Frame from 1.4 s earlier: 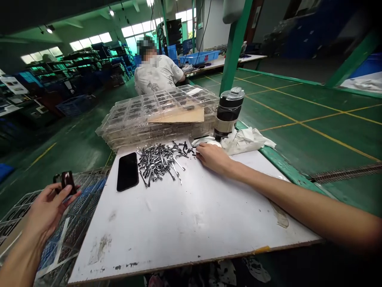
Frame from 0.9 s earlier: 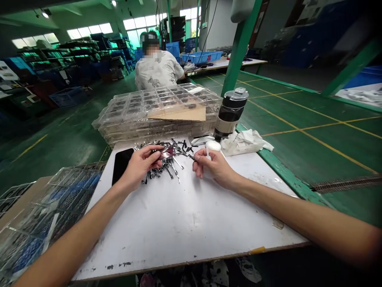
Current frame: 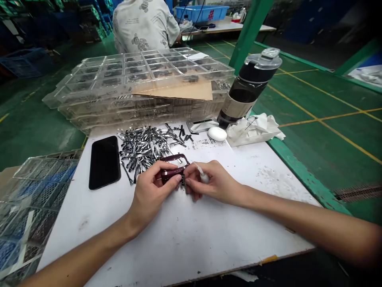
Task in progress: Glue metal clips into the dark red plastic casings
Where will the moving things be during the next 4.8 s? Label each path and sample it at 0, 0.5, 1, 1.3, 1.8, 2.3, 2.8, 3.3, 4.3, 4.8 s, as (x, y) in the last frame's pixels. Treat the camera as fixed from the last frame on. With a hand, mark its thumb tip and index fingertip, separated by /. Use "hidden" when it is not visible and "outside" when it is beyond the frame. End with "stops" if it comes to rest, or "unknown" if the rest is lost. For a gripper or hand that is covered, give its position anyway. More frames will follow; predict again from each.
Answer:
dark red plastic casing: (174, 169) (179, 165) (178, 159) (179, 159) (178, 160) (181, 163) (184, 167) (183, 232) (171, 184) (174, 191)
small white glue bottle: (204, 176) (211, 168) (214, 172) (214, 172) (213, 172) (212, 171) (213, 171) (208, 201) (206, 160) (215, 146)
small black clip: (183, 180) (189, 169) (185, 173) (185, 174) (184, 172) (186, 174) (189, 175) hidden hidden hidden
left hand: (181, 177)/(178, 169) (182, 177)/(178, 160) (183, 181)/(181, 166) (183, 181)/(181, 169) (180, 178)/(178, 174) (183, 179)/(177, 172) (170, 185)/(167, 149) (193, 221)/(208, 236) (182, 182)/(178, 183) (187, 189)/(184, 187)
right hand: (185, 182)/(186, 183) (189, 173)/(191, 171) (189, 178)/(193, 176) (189, 178)/(193, 175) (188, 174)/(201, 163) (190, 172)/(190, 169) (194, 173)/(197, 175) (191, 207)/(195, 209) (203, 169)/(188, 153) (206, 153)/(207, 140)

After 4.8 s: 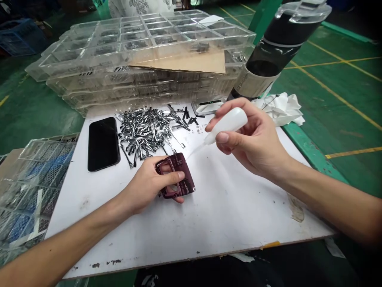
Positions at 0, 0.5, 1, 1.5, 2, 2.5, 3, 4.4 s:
small white glue bottle: (227, 124) (219, 141) (219, 141) (219, 144) (222, 144) (220, 149) (263, 105) (246, 142)
thin metal needle: (270, 102) (270, 102) (270, 102) (270, 102) (270, 102) (270, 102) hidden (196, 161)
right hand: (215, 133)/(218, 117) (214, 147)/(215, 141) (215, 147)/(217, 140) (215, 152)/(215, 145) (219, 151)/(217, 145) (216, 157)/(214, 150) (263, 103)/(268, 76) (214, 146)/(221, 152)

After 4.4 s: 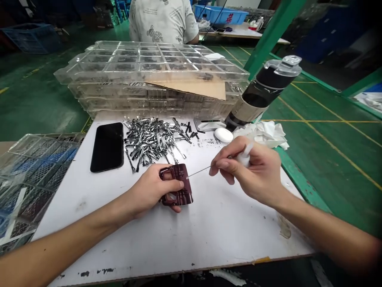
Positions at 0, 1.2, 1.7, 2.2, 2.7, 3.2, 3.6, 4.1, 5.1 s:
small white glue bottle: (244, 159) (238, 173) (238, 173) (278, 151) (221, 180) (201, 189) (197, 192) (196, 194) (282, 126)
thin metal needle: (200, 171) (200, 184) (199, 183) (218, 159) hidden hidden hidden hidden (234, 142)
left hand: (190, 183)/(186, 183) (189, 183)/(186, 184) (190, 184)/(188, 184) (190, 185)/(183, 188) (191, 184)/(187, 185) (190, 186)/(187, 186) (190, 185)/(186, 187) (192, 189)/(190, 191) (191, 182)/(184, 183)
right hand: (217, 160)/(222, 165) (214, 177)/(217, 180) (214, 178)/(217, 181) (249, 144)/(252, 148) (199, 186)/(201, 188) (201, 189)/(192, 189) (198, 191)/(190, 192) (197, 195)/(190, 193) (242, 131)/(251, 135)

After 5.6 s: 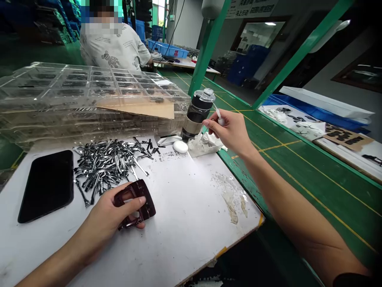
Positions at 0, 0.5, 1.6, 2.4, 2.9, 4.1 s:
dark red plastic casing: (135, 204) (139, 202) (95, 156) (127, 186) (131, 180) (151, 187)
small white glue bottle: (221, 121) (194, 150) hidden hidden hidden (176, 182)
long chrome clip: hidden hidden (136, 155) (124, 186) (127, 187) (154, 190)
left hand: (147, 193)/(145, 196) (150, 197)/(151, 197) (96, 160)/(88, 150) (139, 192)/(137, 178) (131, 189)/(136, 177) (143, 193)/(146, 190)
right hand: (203, 121)/(210, 128) (173, 160)/(174, 154) (132, 159)/(137, 161) (139, 188)/(132, 190) (140, 193)/(133, 194) (162, 181)/(169, 187)

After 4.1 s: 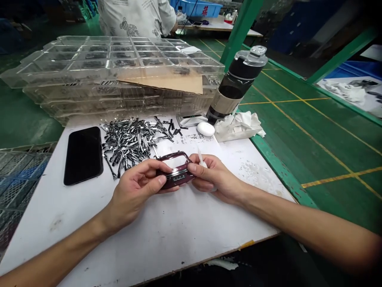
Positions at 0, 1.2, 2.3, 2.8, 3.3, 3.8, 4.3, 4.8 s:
dark red plastic casing: (176, 169) (176, 173) (176, 174) (175, 177) (173, 172) (173, 170) (173, 167) (175, 165)
small white glue bottle: (204, 167) (206, 184) (204, 182) (203, 184) (203, 182) (203, 180) (202, 176) (204, 176)
left hand: (168, 175)/(171, 171) (166, 170)/(170, 171) (169, 177)/(170, 174) (162, 182)/(165, 183) (158, 173)/(158, 174) (169, 182)/(167, 172) (165, 180)/(163, 177) (153, 163)/(139, 173)
right hand: (189, 165)/(195, 171) (187, 165)/(192, 182) (189, 162)/(193, 183) (185, 164)/(192, 188) (185, 167)/(192, 184) (187, 166)/(192, 178) (190, 175)/(191, 179) (192, 173)/(194, 177)

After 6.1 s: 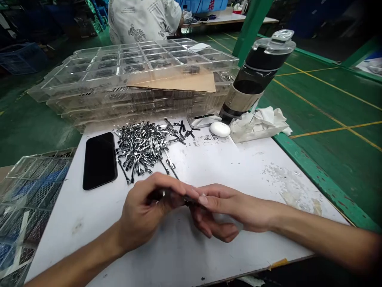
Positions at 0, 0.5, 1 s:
small white glue bottle: (226, 184) (225, 152) (234, 154)
left hand: (183, 196)/(186, 190) (187, 188)/(182, 183) (189, 198)/(183, 193)
right hand: (197, 196)/(204, 216) (217, 161)/(212, 127) (222, 166)/(226, 150)

